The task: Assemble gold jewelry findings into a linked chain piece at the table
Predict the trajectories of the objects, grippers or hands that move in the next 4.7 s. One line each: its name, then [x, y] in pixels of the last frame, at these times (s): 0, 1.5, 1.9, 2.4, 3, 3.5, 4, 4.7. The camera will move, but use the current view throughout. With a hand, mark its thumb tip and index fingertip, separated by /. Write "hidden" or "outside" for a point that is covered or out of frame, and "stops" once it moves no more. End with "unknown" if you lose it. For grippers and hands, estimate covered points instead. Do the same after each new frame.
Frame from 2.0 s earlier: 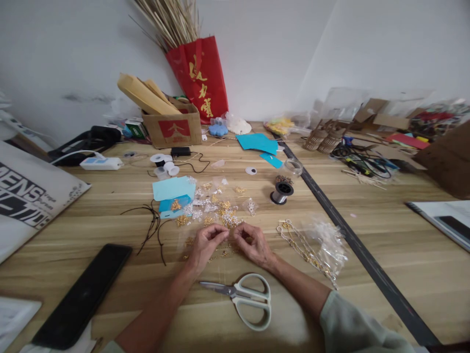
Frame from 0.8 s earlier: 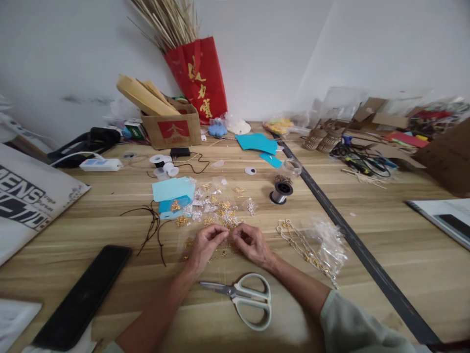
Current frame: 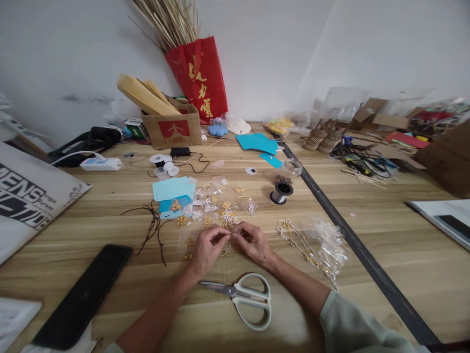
left hand: [229, 236]/[232, 238] [230, 238]/[232, 242] [233, 238]/[235, 243] [234, 239]/[233, 239] [233, 238]/[234, 236] [234, 240]/[231, 240] [222, 229]/[220, 232] [217, 224]/[216, 227]
right hand: [233, 234]/[234, 237] [234, 233]/[234, 237] [236, 229]/[236, 232] [235, 233]/[235, 236] [235, 232]/[234, 235] [236, 236]/[234, 237] [240, 222]/[238, 223] [237, 225]/[234, 225]

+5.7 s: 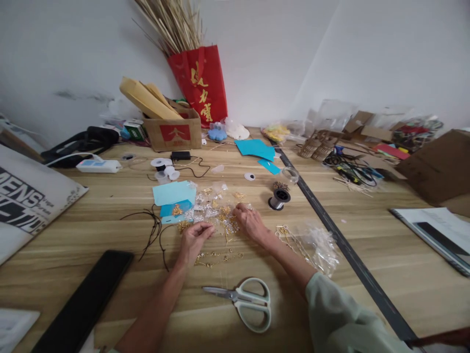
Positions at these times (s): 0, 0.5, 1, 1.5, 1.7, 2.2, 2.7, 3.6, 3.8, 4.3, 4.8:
gold beaded chain piece: [222, 255] [221, 255] [225, 254] [233, 250] [235, 249] [234, 248] [231, 253] [231, 249] [231, 250] [235, 250] [235, 248]
left hand: [216, 228]/[213, 228] [214, 227]/[214, 229] [214, 223]/[214, 227] [247, 229]/[243, 234] [257, 233]/[254, 235] [242, 233]/[241, 238] [238, 239]/[236, 244] [234, 238]/[234, 243] [234, 237]/[234, 242] [234, 240]/[230, 244] [231, 238]/[230, 242]
right hand: [239, 217]/[235, 217] [242, 217]/[239, 218] [259, 216]/[258, 218] [264, 218]/[262, 220] [264, 218]/[263, 220] [269, 216]/[268, 218] [266, 226]/[259, 217] [236, 239]/[232, 233] [237, 240]/[232, 234] [243, 238]/[239, 241] [245, 238]/[243, 244]

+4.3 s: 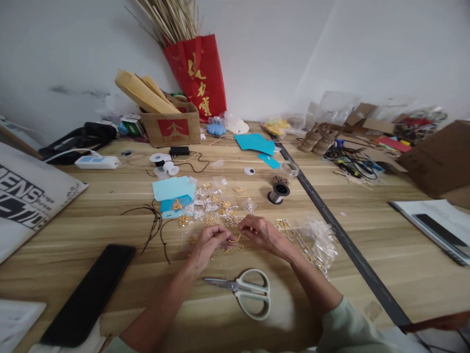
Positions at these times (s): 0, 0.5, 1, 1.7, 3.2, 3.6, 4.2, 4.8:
gold beaded chain piece: [235, 242] [235, 241] [237, 242] [240, 244] [253, 239] [251, 238] [249, 230] [246, 227]
left hand: [234, 233]/[230, 236] [231, 231]/[230, 235] [238, 238]/[236, 244] [241, 240]/[239, 245] unknown
right hand: [243, 231]/[239, 234] [245, 231]/[243, 237] [241, 233]/[240, 236] [240, 234]/[240, 238] [260, 235]/[261, 238] [260, 234]/[260, 238] [253, 221]/[253, 226] [252, 218]/[253, 223]

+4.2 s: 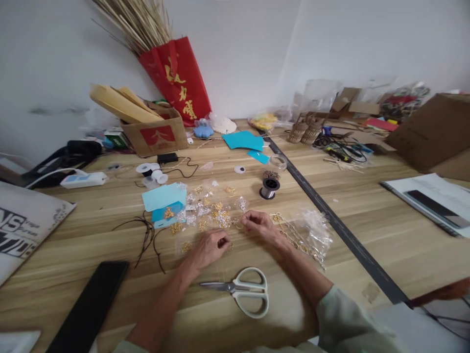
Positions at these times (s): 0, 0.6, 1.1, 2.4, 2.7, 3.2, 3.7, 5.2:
gold beaded chain piece: [239, 230] [237, 228] [238, 228] [236, 228] [234, 229] [231, 236] stops
left hand: [227, 242]/[229, 247] [228, 242]/[232, 245] [226, 242]/[229, 248] [231, 235]/[229, 235] [231, 234]/[229, 233] [232, 236]/[232, 229] [232, 236]/[233, 237] [232, 236]/[233, 235]
right hand: [243, 221]/[244, 226] [242, 218]/[244, 222] [242, 218]/[244, 222] [240, 220]/[242, 225] [238, 223]/[240, 227] [233, 232]/[233, 235] stops

